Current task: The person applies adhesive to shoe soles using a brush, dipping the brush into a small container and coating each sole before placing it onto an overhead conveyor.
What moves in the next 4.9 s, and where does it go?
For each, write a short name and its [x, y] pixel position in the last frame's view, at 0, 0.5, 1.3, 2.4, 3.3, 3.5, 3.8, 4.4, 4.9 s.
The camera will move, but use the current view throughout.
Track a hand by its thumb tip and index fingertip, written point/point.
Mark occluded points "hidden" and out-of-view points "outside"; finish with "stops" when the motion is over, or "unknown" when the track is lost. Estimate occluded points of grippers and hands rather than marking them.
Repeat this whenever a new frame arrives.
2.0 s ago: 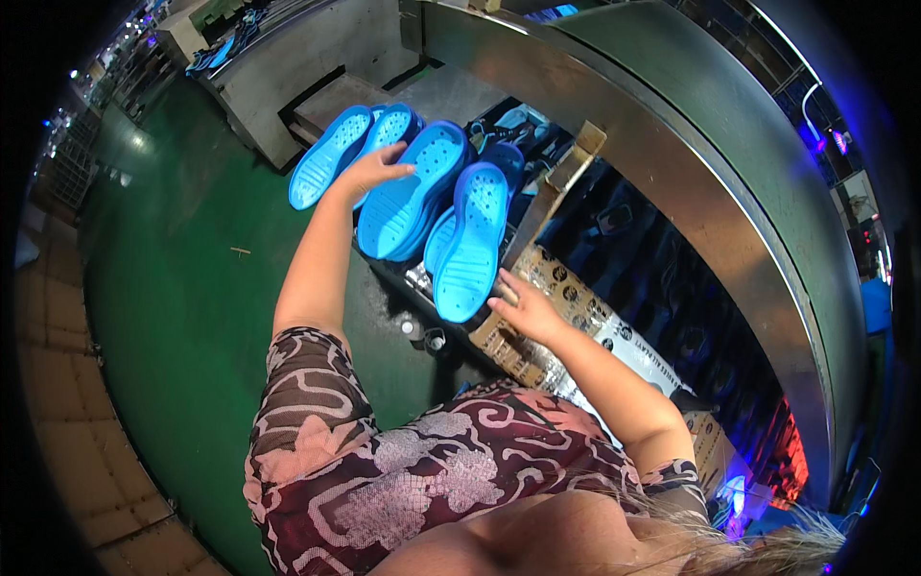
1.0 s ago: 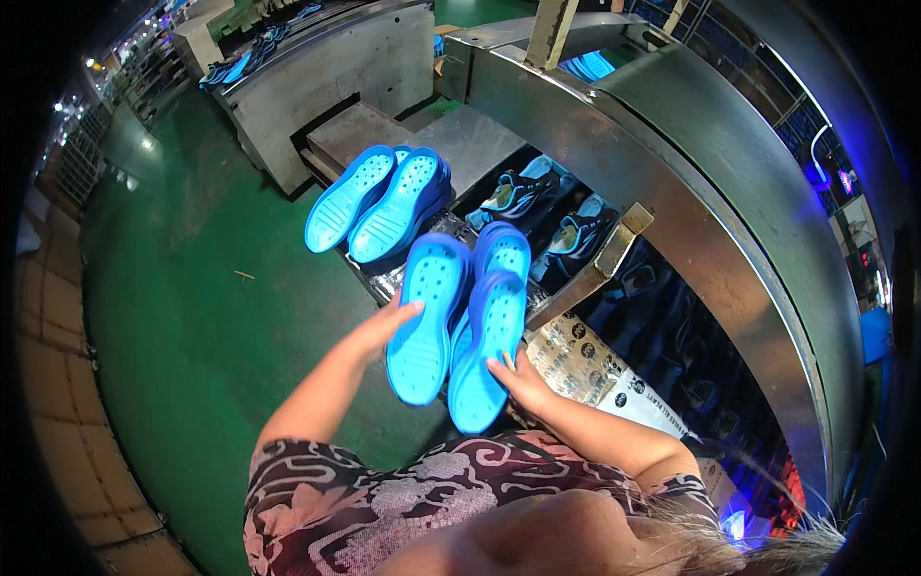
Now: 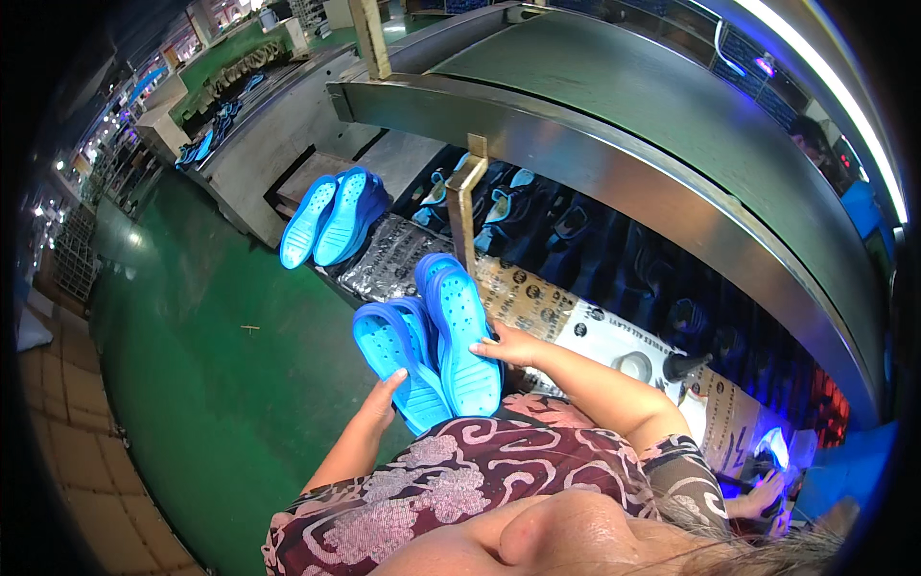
stack of blue shoe soles: [403, 363] [434, 367] [500, 292] [604, 342] stops
stack of blue shoe soles: [460, 334] [495, 349] [543, 320] [584, 348] stops
blue shoe sole: [399, 366] [422, 365] [486, 285] [541, 314] [552, 321] [567, 319] [580, 301] [615, 294] [638, 301]
blue shoe sole: [465, 340] [500, 353] [542, 323] [584, 349] stops
wooden-handled glue brush: hidden [667, 399] [667, 399] [674, 406] [672, 384] [660, 384] [682, 389] [688, 399] [673, 424]
left hand: [403, 372]/[408, 364] [433, 380]/[436, 371] [455, 319]/[426, 305] [495, 360]/[496, 339] [550, 383]/[544, 353] [559, 376]/[552, 348] [577, 363]/[570, 336] [603, 359]/[596, 328] [622, 371]/[626, 343]
right hand: [473, 350]/[486, 319] [508, 371]/[520, 334] [535, 352]/[552, 334] [683, 398]/[666, 394] [667, 368]/[658, 373] [658, 369]/[650, 376] [681, 374]/[669, 377] [697, 386]/[680, 385] [667, 409]/[662, 412]

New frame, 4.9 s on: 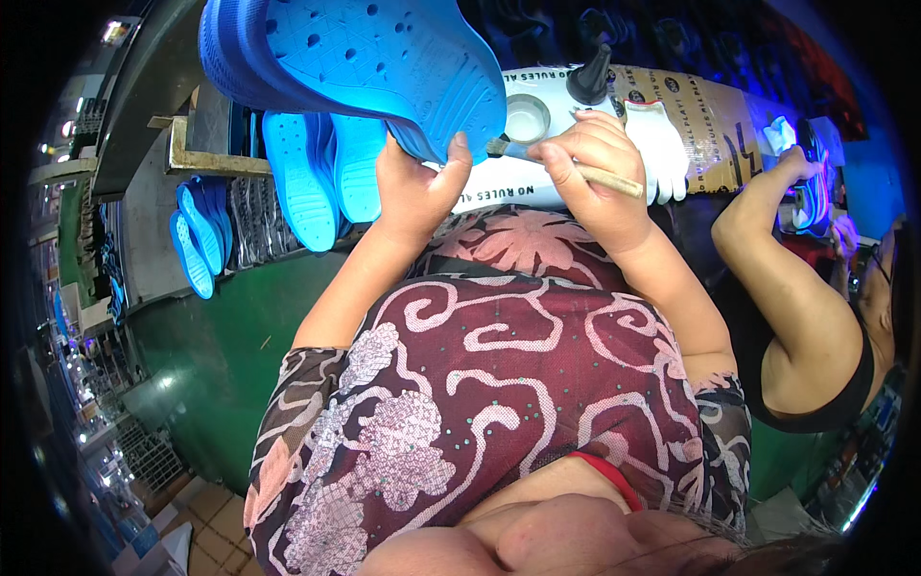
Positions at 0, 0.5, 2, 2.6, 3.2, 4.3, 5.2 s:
blue shoe sole: [377, 60] [378, 73] outside hidden hidden hidden hidden
blue shoe sole: [299, 176] [299, 176] [299, 176] [299, 176] [299, 176] [191, 158] [296, 83]
wooden-handled glue brush: [566, 166] [566, 166] [650, 168] [655, 208] [578, 158] [497, 120] [483, 161]
left hand: [461, 140]/[437, 106] [461, 146]/[437, 114] [413, 114]/[388, 53] unknown
right hand: [546, 148]/[550, 156] [541, 155]/[553, 157] [642, 143]/[628, 152] [667, 184]/[644, 191] [572, 132]/[553, 146] [483, 82]/[464, 114] [439, 148]/[456, 156]

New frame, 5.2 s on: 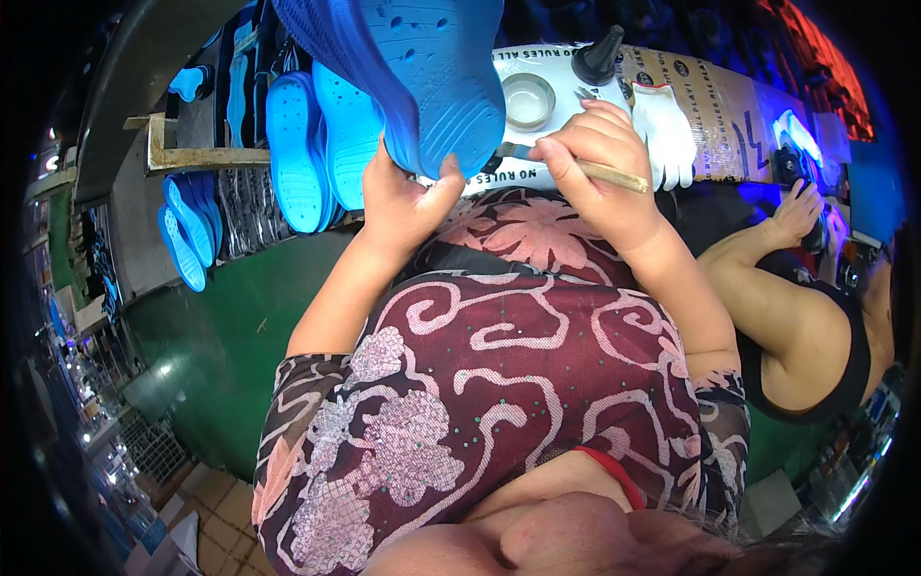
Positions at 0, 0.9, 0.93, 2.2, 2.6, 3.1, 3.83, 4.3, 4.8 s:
blue shoe sole: [417, 65] [390, 77] [388, 76] [485, 76] hidden hidden hidden hidden hidden
blue shoe sole: [354, 137] [354, 137] [354, 137] [354, 137] [354, 137] [354, 137] [354, 137] [323, 162] [346, 102]
wooden-handled glue brush: [570, 163] [577, 169] [580, 168] [654, 190] [665, 226] [621, 199] [582, 165] [571, 167] [529, 199]
left hand: [451, 160]/[425, 116] [462, 150]/[429, 112] [463, 150]/[430, 112] [430, 204]/[448, 118] unknown
right hand: [544, 150]/[554, 157] [551, 154]/[556, 161] [553, 152]/[557, 160] [649, 159]/[636, 171] [665, 204]/[654, 213] [618, 180]/[604, 187] [585, 141]/[569, 158] [572, 138]/[556, 157] [511, 176]/[512, 187]

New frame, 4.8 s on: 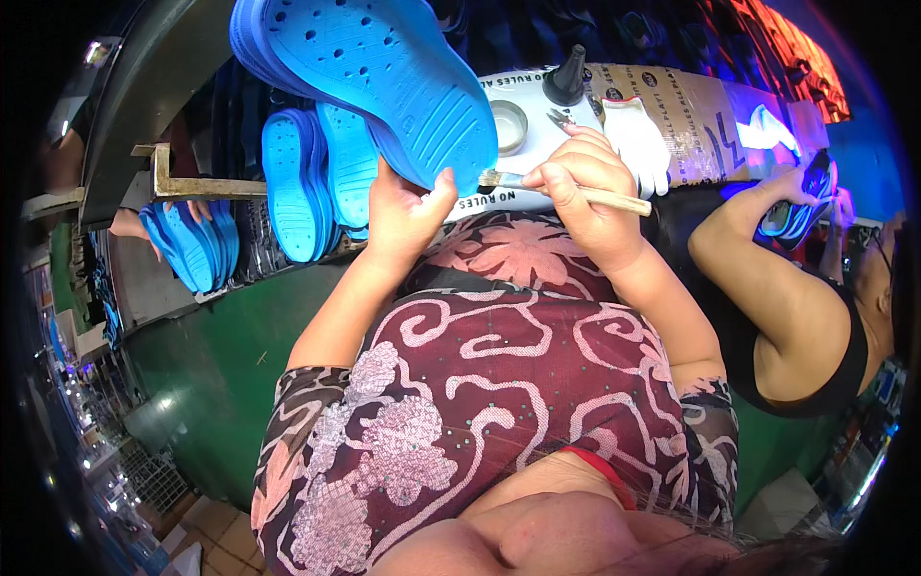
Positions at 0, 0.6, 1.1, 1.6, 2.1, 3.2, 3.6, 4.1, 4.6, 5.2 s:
blue shoe sole: [381, 84] [408, 89] [374, 96] [308, 124] [309, 120] hidden hidden hidden hidden hidden
blue shoe sole: [291, 184] [291, 184] [291, 184] [291, 184] [291, 184] [291, 184] [291, 184] [291, 184] [291, 184] [259, 212]
wooden-handled glue brush: [564, 190] [563, 198] [558, 198] [561, 201] [575, 203] [649, 224] [622, 203] [588, 176] [511, 127] [492, 109]
right hand: [547, 166]/[544, 181] [542, 182]/[549, 189] [533, 187]/[544, 193] [536, 179]/[538, 196] [556, 175]/[549, 195] [657, 200]/[634, 207] [629, 181]/[603, 189] [588, 146]/[563, 169] [496, 109]/[492, 120] [467, 99]/[475, 109]

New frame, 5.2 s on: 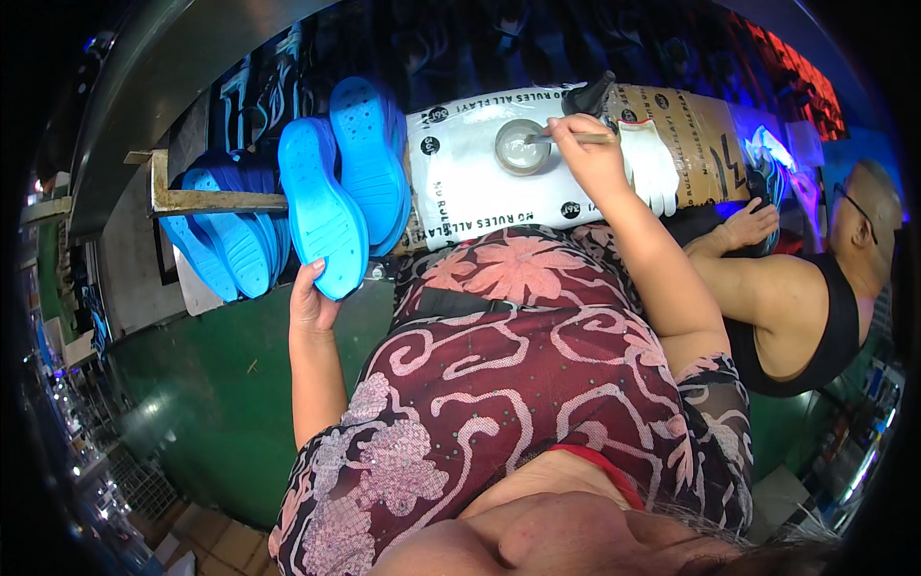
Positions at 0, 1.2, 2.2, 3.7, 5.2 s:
blue shoe sole: [322, 206] [436, 112] [427, 132] [440, 133] [467, 133]
wooden-handled glue brush: [568, 138] [606, 223] [600, 228] stops
left hand: [318, 257]/[330, 233] [470, 193]/[439, 159] [473, 212]/[453, 184] [486, 212]/[470, 185] [491, 210]/[467, 174]
right hand: [550, 127]/[551, 134] [593, 199]/[578, 210] [570, 211]/[575, 217] [568, 214]/[570, 226] [576, 205]/[571, 220]

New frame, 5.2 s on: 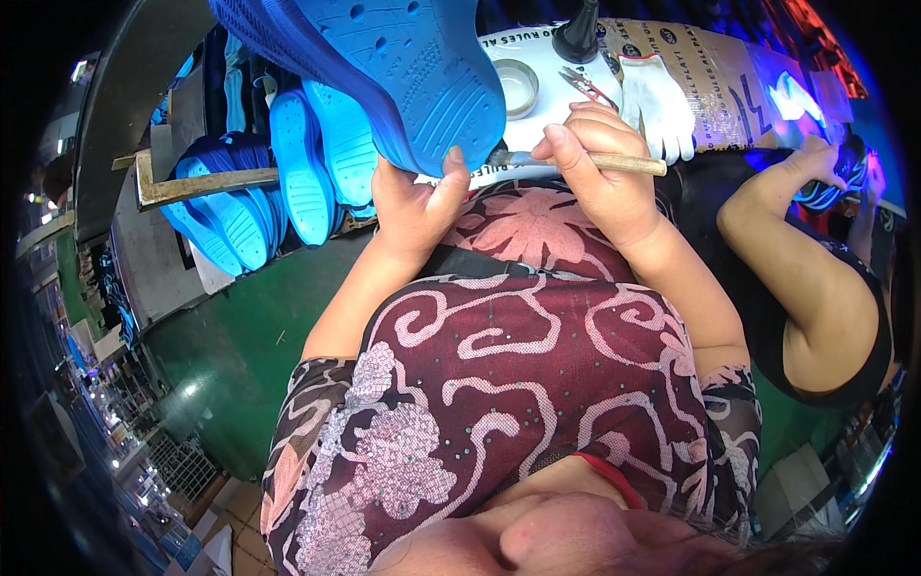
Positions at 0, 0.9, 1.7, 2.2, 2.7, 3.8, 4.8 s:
blue shoe sole: [389, 69] [396, 68] [394, 68] [394, 67] [383, 67] [313, 94] [389, 80]
wooden-handled glue brush: [576, 161] hidden [576, 161] [577, 163] [589, 161] [595, 156] [584, 165]
left hand: [458, 153]/[424, 118] [457, 153]/[424, 119] [454, 153]/[422, 118] [453, 152]/[422, 118] [450, 150]/[417, 116] [447, 153]/[421, 120] [448, 150]/[400, 112]

